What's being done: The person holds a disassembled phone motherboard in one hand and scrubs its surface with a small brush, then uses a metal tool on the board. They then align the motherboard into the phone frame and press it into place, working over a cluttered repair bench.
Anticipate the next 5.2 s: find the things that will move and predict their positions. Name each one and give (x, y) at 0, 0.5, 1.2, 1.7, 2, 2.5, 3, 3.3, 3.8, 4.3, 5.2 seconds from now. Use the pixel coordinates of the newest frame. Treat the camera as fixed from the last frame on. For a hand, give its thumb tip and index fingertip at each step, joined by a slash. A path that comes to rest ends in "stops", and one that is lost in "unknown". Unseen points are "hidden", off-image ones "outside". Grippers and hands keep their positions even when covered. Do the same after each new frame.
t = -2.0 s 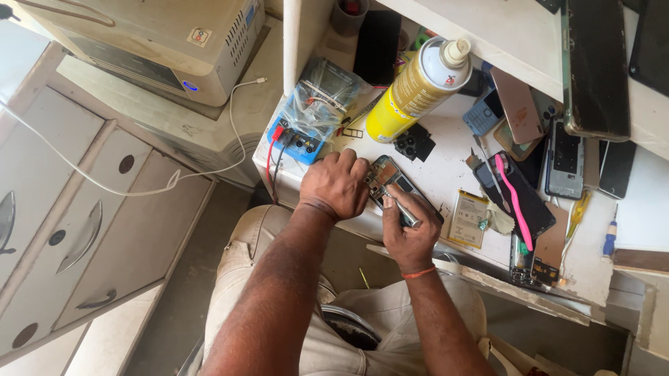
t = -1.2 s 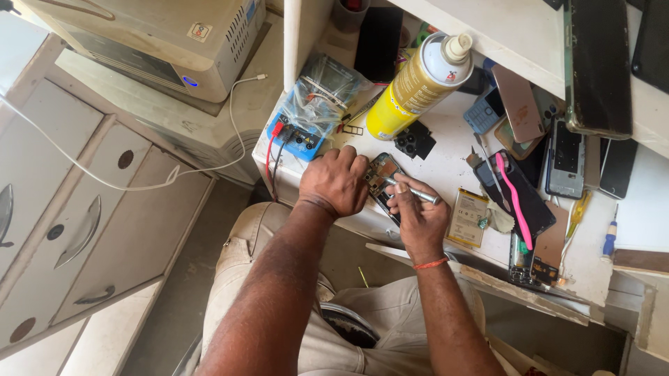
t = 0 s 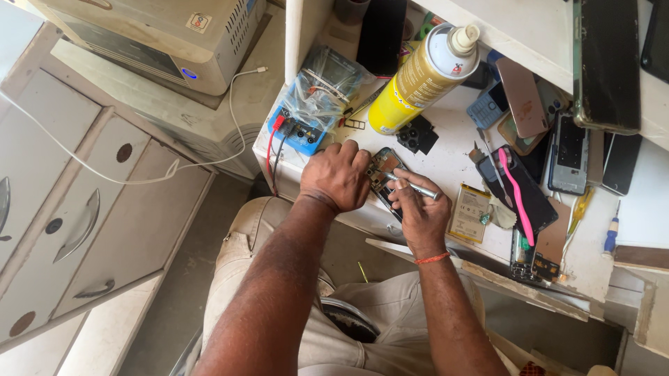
silver metal precision tool: (414, 186) (414, 182) (413, 177) (409, 157) (406, 155) (401, 161) (402, 161) (400, 165) (397, 158) (396, 160) (475, 170)

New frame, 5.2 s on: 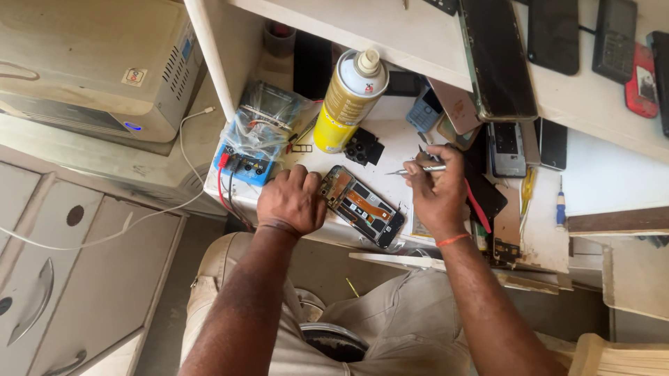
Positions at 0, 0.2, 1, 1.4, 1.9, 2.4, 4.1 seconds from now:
silver metal precision tool: (420, 170) (413, 165) (411, 166) (404, 168) (404, 168) (396, 173) (389, 178)
right hand: (411, 166)/(429, 149) (403, 162)/(419, 146) (402, 162)/(418, 148) (395, 165)/(411, 152) (396, 165)/(413, 153) (388, 167)/(402, 157) (382, 171)/(396, 161)

